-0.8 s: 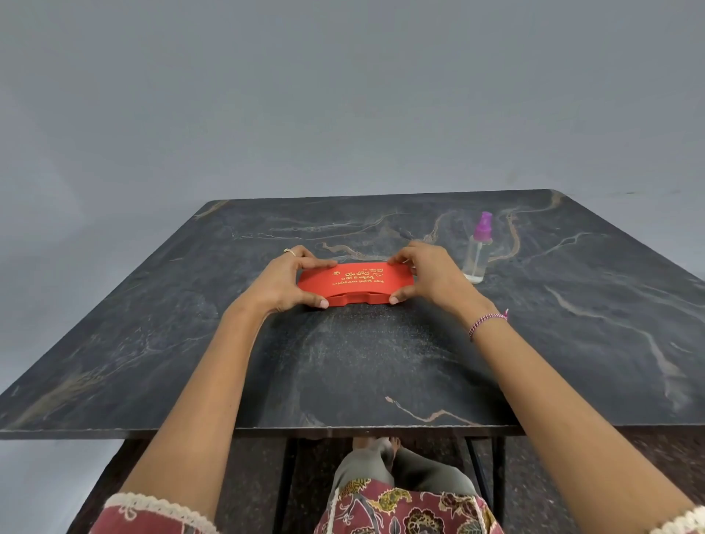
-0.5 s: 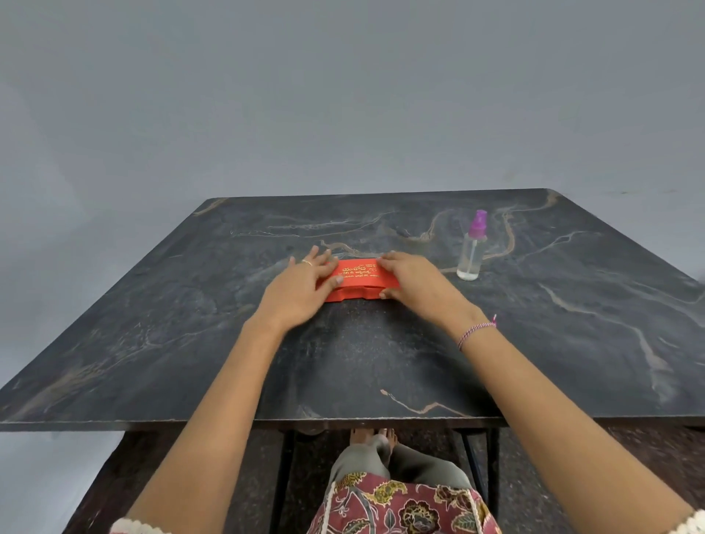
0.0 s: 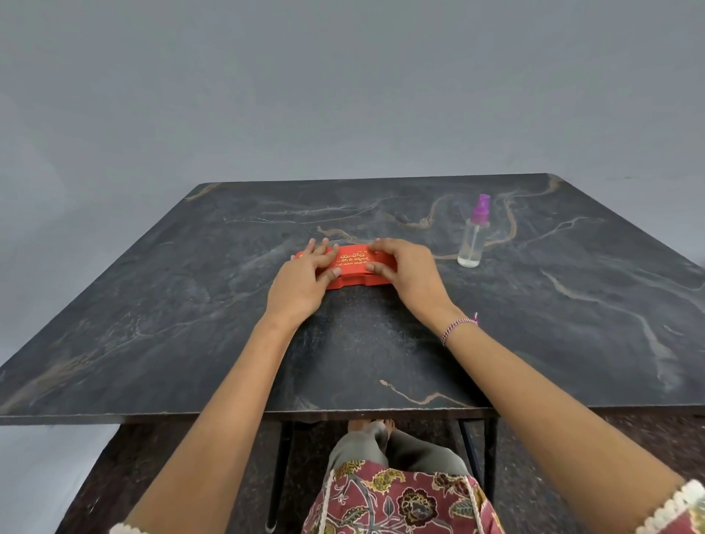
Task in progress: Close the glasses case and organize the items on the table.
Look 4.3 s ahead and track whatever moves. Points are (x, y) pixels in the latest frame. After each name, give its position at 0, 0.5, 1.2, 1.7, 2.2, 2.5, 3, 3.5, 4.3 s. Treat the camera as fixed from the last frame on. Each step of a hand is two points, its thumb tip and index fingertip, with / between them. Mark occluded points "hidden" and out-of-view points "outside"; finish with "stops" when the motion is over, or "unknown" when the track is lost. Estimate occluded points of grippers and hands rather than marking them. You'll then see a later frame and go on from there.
clear spray bottle with purple top: (475, 232) (475, 232) (475, 232) (475, 232) (475, 232) (475, 232) (475, 232) (473, 234) (459, 242)
left hand: (339, 265)/(337, 239) (340, 264)/(337, 236) (341, 265)/(340, 236) (341, 261)/(338, 237) (339, 249)/(339, 222) (376, 238)/(365, 207) (472, 220)/(457, 189) (476, 224)/(469, 213) (463, 220)/(449, 211)
right hand: (366, 265)/(370, 244) (364, 261)/(365, 237) (358, 263)/(362, 233) (359, 266)/(358, 242) (365, 258)/(368, 229) (386, 239)/(388, 211) (498, 211)/(503, 180) (479, 229)/(482, 216) (465, 239)/(472, 219)

